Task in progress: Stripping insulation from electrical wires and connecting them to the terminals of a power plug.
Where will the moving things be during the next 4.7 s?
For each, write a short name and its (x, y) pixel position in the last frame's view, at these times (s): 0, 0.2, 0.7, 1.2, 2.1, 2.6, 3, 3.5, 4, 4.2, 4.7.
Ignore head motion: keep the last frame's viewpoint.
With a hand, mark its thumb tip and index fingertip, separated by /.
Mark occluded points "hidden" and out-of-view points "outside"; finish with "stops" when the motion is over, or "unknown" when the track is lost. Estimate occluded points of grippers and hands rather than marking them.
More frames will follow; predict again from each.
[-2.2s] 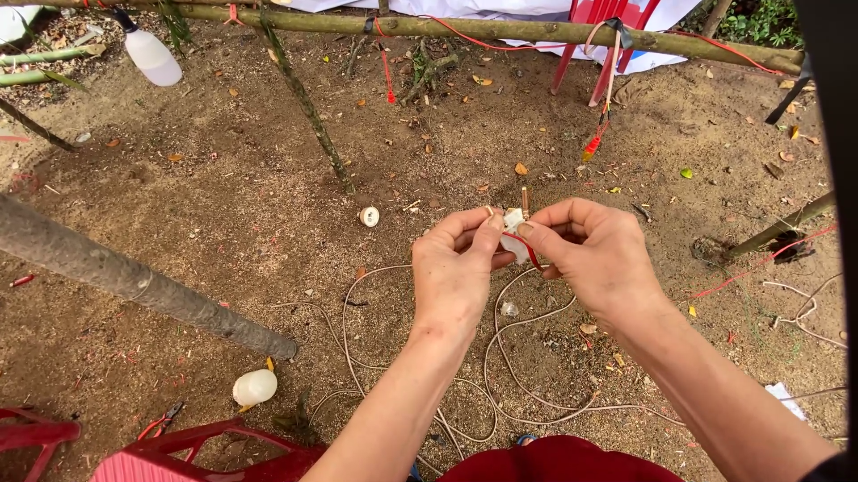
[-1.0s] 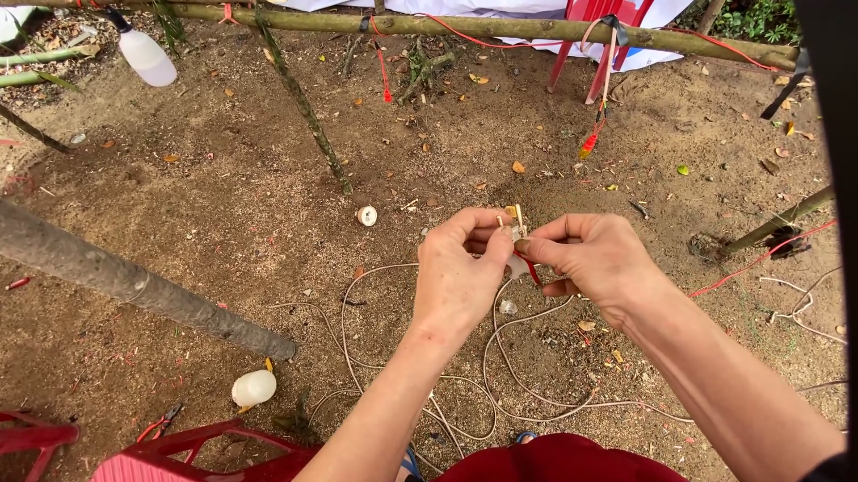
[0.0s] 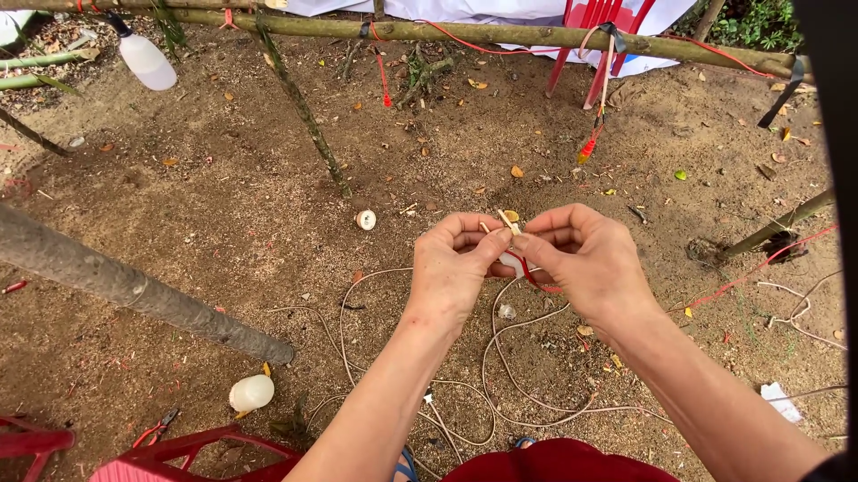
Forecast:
left hand: (511, 232)/(504, 228) (515, 233)/(507, 227) (520, 231)/(511, 221) (506, 226)/(513, 222) (512, 240)/(511, 221) (512, 250)/(510, 237) (516, 239)/(514, 228) (519, 239)/(515, 228) (521, 244)/(513, 233) stops
right hand: (516, 243)/(525, 231) (515, 234)/(520, 233) (520, 234)/(517, 236) (529, 231)/(526, 237) (526, 236)/(526, 238) (522, 247)/(522, 242) (524, 238)/(518, 221) (537, 235)/(524, 228) (537, 234)/(530, 237) (535, 231)/(528, 235) (531, 242)/(524, 249)

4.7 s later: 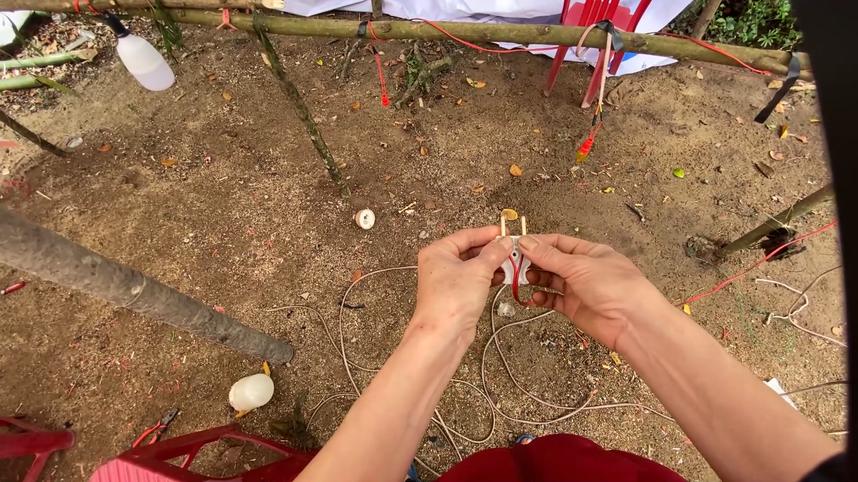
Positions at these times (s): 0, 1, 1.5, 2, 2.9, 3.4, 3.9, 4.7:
white two-pin plug body with red wire: (515, 258) (514, 266) (515, 272) (520, 270) (537, 271) (545, 276) stops
left hand: (507, 242)/(501, 231) (508, 247)/(498, 239) (508, 253)/(490, 245) (512, 257)/(511, 247) (527, 259)/(514, 245) (542, 263)/(529, 246) (551, 259)/(529, 244) (554, 258)/(533, 249)
right hand: (524, 239)/(518, 246) (522, 246)/(521, 255) (522, 251)/(522, 260) (525, 247)/(527, 259) (545, 252)/(542, 262) (559, 256)/(554, 269) stops

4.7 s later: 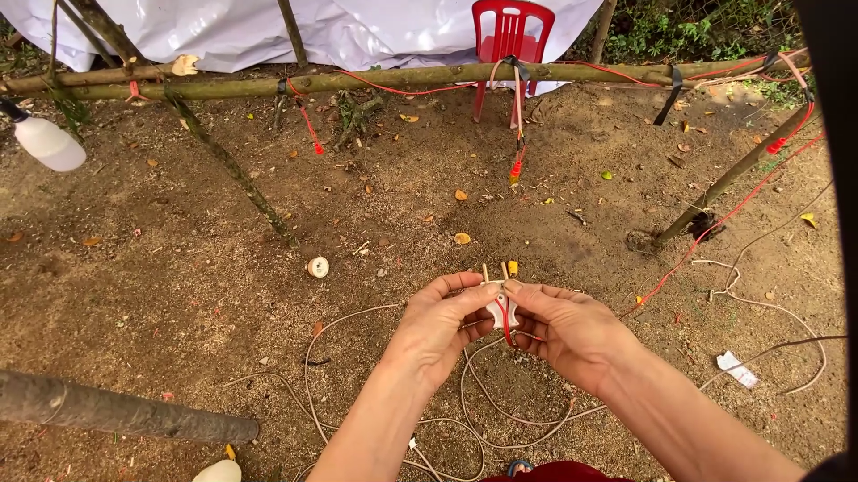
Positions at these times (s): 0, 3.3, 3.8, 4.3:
white two-pin plug body with red wire: (501, 303) (482, 270) (481, 271) (452, 274)
right hand: (508, 278)/(508, 293) (483, 256)/(494, 265) (482, 258)/(490, 266) (455, 263)/(459, 269)

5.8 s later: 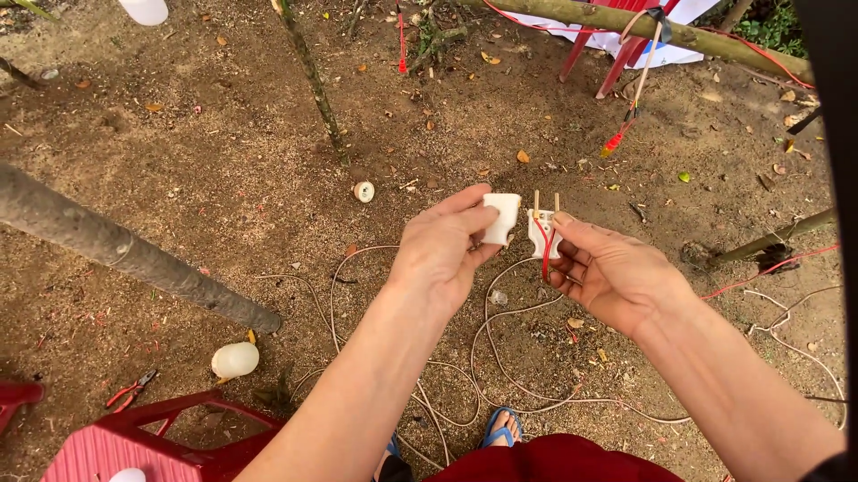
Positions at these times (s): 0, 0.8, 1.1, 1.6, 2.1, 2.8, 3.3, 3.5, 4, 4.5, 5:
white two-pin plug body with red wire: (544, 232) (542, 229) (534, 239) (530, 249) (524, 254) (528, 244) (527, 244) (527, 238) (542, 214) (529, 239) (518, 230)
white plastic plug cover: (500, 218) (537, 229) (531, 243) (527, 252) (522, 258) (528, 246) (526, 247) (527, 241) (541, 222) (529, 243) (520, 233)
left hand: (494, 214)/(486, 190) (531, 221)/(519, 209) (527, 232)/(518, 220) (524, 244)/(514, 229) (521, 249)/(510, 234) (519, 235)/(511, 218) (516, 240)/(511, 223) (519, 239)/(516, 218) (524, 228)/(532, 201) (526, 238)/(524, 221) (517, 227)/(511, 219)
right hand: (558, 213)/(562, 228) (556, 224)/(552, 228) (550, 232)/(546, 237) (546, 241)/(542, 245) (544, 246)/(537, 250) (543, 234)/(535, 234) (532, 236)/(527, 233) (530, 239)/(528, 226) (540, 229)/(539, 205) (531, 243)/(528, 229) (530, 244)/(525, 244)

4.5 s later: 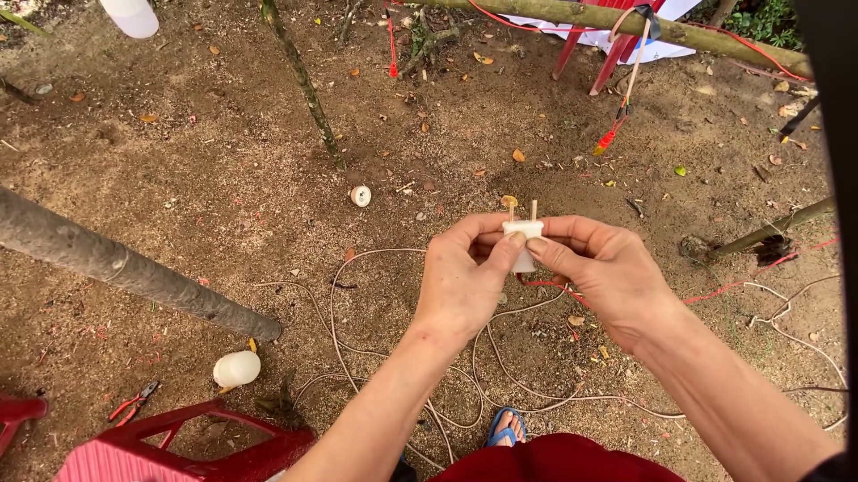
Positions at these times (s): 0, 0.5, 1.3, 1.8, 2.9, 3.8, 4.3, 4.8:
white two-pin plug body with red wire: (523, 241) (512, 233) (475, 265) (452, 273) (484, 274) (584, 196) (560, 204) (552, 201)
white plastic plug cover: (523, 245) (513, 235) (476, 268) (453, 276) (485, 277) (585, 197) (561, 205) (552, 203)
left hand: (519, 240)/(517, 223) (510, 229)/(504, 222) (469, 269)/(469, 255) (447, 265)/(446, 268) (482, 267)/(486, 278) unknown
right hand: (525, 245)/(521, 231) (524, 246)/(520, 245) (482, 278)/(471, 290) (457, 289)/(451, 306) (491, 284)/(474, 300) (586, 208)/(576, 217) (560, 208)/(553, 220) (553, 208)/(540, 222)

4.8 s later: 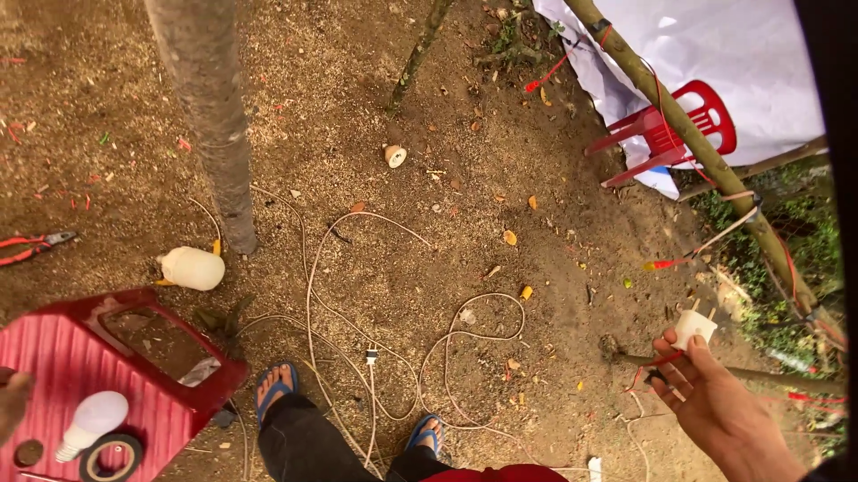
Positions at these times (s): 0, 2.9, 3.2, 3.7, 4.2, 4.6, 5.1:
white two-pin plug body with red wire: (693, 329) (689, 325) (694, 331) (687, 340) (729, 338) (735, 359) (735, 369)
white plastic plug cover: (693, 331) (687, 327) (693, 333) (686, 342) (727, 340) (735, 362) (735, 370)
right hand: (692, 336)/(668, 336) (694, 339)/(661, 330) (698, 344)/(669, 335) (692, 354)/(663, 345) (730, 352)/(700, 343) (739, 371)/(709, 364) (739, 379)/(710, 377)

